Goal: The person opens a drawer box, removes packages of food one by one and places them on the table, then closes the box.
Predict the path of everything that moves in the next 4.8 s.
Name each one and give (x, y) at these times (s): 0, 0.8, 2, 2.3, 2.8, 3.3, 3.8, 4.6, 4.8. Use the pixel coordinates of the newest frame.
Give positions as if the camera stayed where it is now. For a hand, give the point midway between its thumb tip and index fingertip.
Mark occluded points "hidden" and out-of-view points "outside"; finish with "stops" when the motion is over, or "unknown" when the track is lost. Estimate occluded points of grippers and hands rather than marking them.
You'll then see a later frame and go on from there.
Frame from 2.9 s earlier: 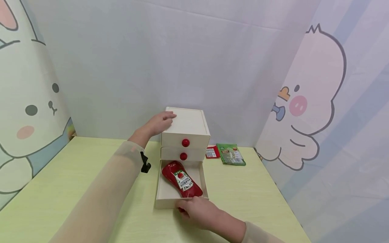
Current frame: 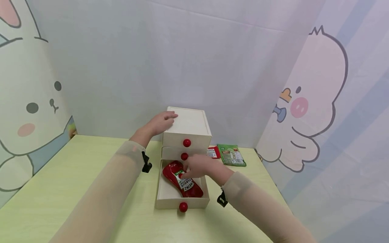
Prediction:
red ketchup pouch: (182, 180) (181, 179) (181, 175) (184, 177) (195, 181) (212, 179) (225, 175) stops
right hand: (183, 180) (179, 184) (183, 180) (186, 182) (196, 186) (216, 185) (229, 179) (226, 177) (225, 177)

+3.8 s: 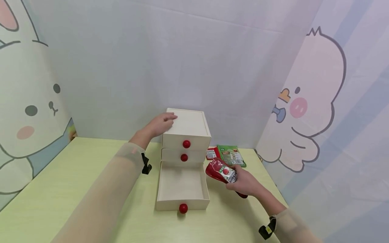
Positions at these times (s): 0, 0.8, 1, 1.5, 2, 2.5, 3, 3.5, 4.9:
cream drawer with red knob: (182, 192) (182, 192) (182, 192) (182, 192) (182, 192) (182, 192) (182, 192) (185, 194) (185, 184)
red ketchup pouch: (226, 175) (223, 174) (223, 174) (225, 173) (234, 177) stops
right hand: (229, 180) (226, 178) (226, 178) (225, 175) (211, 174) (189, 201) (183, 221) (182, 220) (181, 205)

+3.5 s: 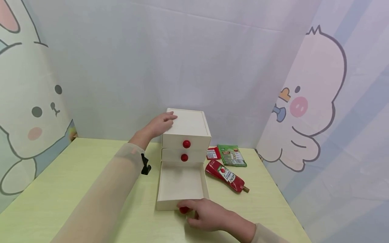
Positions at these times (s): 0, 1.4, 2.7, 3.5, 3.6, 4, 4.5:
cream drawer with red knob: (182, 192) (183, 182) (182, 174) (182, 172) (182, 171) stops
right hand: (181, 218) (181, 203) (180, 189) (180, 184) (180, 183) (180, 180) (180, 178)

